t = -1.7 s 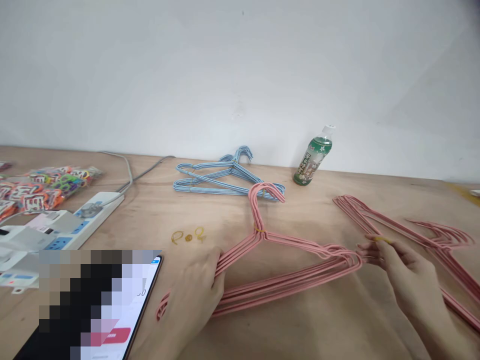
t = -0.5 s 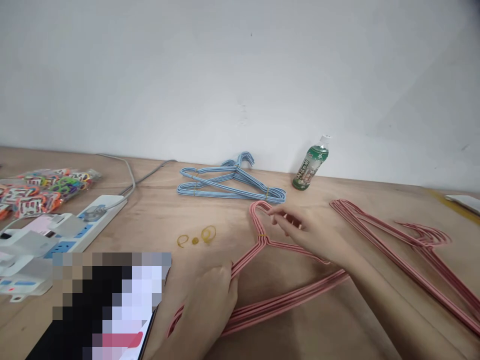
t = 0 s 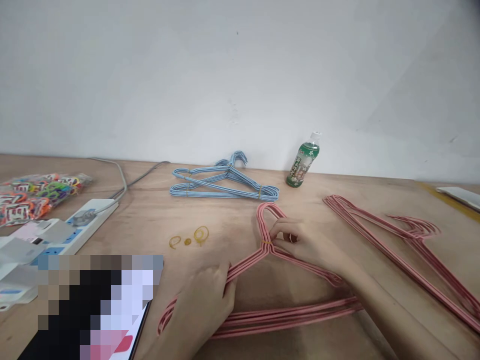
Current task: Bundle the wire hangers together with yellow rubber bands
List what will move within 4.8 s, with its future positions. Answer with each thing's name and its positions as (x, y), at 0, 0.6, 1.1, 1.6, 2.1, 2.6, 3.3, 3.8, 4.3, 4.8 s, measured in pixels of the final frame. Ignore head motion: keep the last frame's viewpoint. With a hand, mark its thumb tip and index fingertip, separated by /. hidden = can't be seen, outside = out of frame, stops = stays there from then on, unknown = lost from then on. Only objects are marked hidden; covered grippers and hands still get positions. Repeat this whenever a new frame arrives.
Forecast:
bunch of pink wire hangers: (268, 278) (268, 276) (276, 282) (277, 285) (279, 287) (277, 293) (278, 292) (285, 294) (298, 303) (302, 307)
yellow rubber band: (267, 246) (269, 240) (274, 238) (278, 227) (275, 227) (273, 232) (299, 240) stops
left hand: (226, 275)/(227, 285) (224, 279)/(227, 275) (222, 286)/(231, 282) unknown
right hand: (276, 239)/(272, 245) (279, 233)/(276, 235) (282, 228)/(278, 227) (285, 222)/(281, 223) (283, 228)/(279, 230) (286, 229)/(289, 237) (287, 228)/(288, 235) (273, 239)/(267, 234) (293, 244)/(290, 245) (291, 241)/(295, 248)

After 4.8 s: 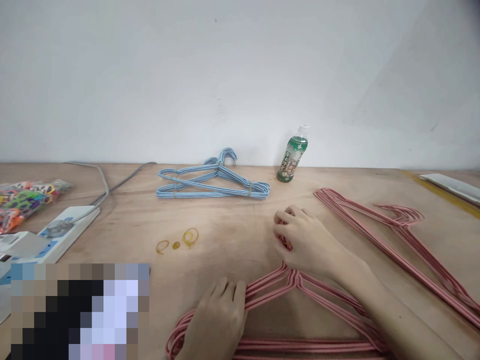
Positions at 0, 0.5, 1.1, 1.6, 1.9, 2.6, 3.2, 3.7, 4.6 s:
bunch of pink wire hangers: (293, 305) (296, 307) (289, 305) (290, 305) (290, 305) (290, 304) (290, 305) (286, 301) (276, 296)
yellow rubber band: (286, 239) (286, 239) (286, 239) (283, 236) (282, 234) (282, 233) (283, 233) (275, 232) (266, 220)
left hand: (230, 299)/(242, 299) (231, 302)/(243, 307) (230, 300)/(239, 303) (230, 301)/(241, 303) (230, 302)/(241, 305) (230, 306)/(242, 300) (230, 305)/(244, 298) (229, 305)/(243, 300) (232, 309)/(229, 289)
right hand: (281, 239)/(285, 246) (305, 187)/(300, 199) (287, 199)/(271, 224) (278, 208)/(269, 216) (281, 203)/(270, 214) (281, 214)/(271, 216) (288, 218)/(272, 222) (281, 235)/(266, 220) (277, 218)/(268, 215)

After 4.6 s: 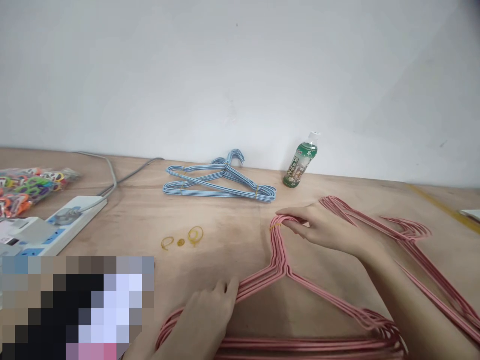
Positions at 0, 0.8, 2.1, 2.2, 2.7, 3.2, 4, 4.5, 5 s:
yellow rubber band: (276, 224) (277, 220) (273, 227) (275, 229) (274, 229) (275, 234) (280, 229) (283, 231) (278, 228)
left hand: (235, 311)/(232, 291) (212, 299)/(230, 285) (255, 297)/(258, 289) (255, 302)/(258, 291) (253, 301)/(257, 294) (254, 302)/(257, 297) (254, 296)/(256, 295) (251, 301)/(256, 296) (250, 294)/(254, 292)
right hand: (287, 222)/(276, 218) (282, 229)/(273, 230) (272, 231)/(267, 226) (274, 213)/(273, 211) (275, 223)/(272, 225) (280, 231)/(268, 237) (290, 220)/(289, 239) (288, 232)/(292, 250) (262, 219)/(274, 242)

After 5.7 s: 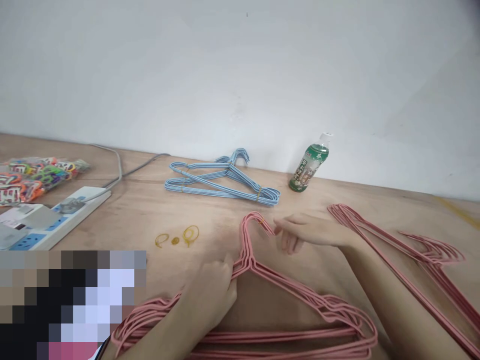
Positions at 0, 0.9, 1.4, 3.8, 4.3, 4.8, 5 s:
bunch of pink wire hangers: (247, 297) (255, 308) (256, 310) stops
yellow rubber band: (271, 231) (277, 238) (279, 240) hidden (287, 254) (286, 251) (285, 250)
left hand: (227, 274)/(229, 276) (229, 287)/(234, 285) (229, 289)/(234, 287) stops
right hand: (273, 221)/(278, 245) (268, 234)/(264, 243) (276, 243)/(266, 245) unknown

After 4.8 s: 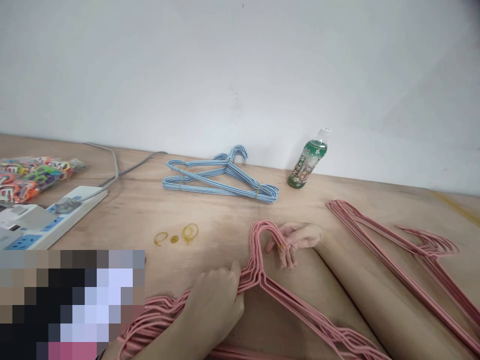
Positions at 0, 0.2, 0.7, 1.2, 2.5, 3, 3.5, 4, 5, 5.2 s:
bunch of pink wire hangers: (257, 310) (256, 308) (255, 308) (256, 308) (259, 313) (258, 314) (257, 313) (266, 320) stops
yellow rubber band: (284, 247) (284, 246) (282, 246) (283, 246) hidden hidden (286, 268) (276, 202) (169, 228) (177, 227)
left hand: (230, 289)/(234, 286) (230, 289)/(234, 286) (230, 289)/(234, 286) (230, 288)/(235, 286) (229, 294)/(235, 287) (229, 295)/(236, 287) (229, 294)/(235, 288) (235, 300)/(244, 289) (240, 295)/(247, 284) (237, 301)/(248, 286)

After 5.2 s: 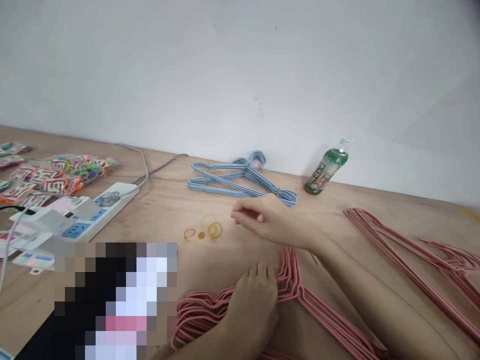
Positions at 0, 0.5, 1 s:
right hand: (239, 215)/(236, 224) (360, 248)/(345, 250) (325, 318)/(315, 294)

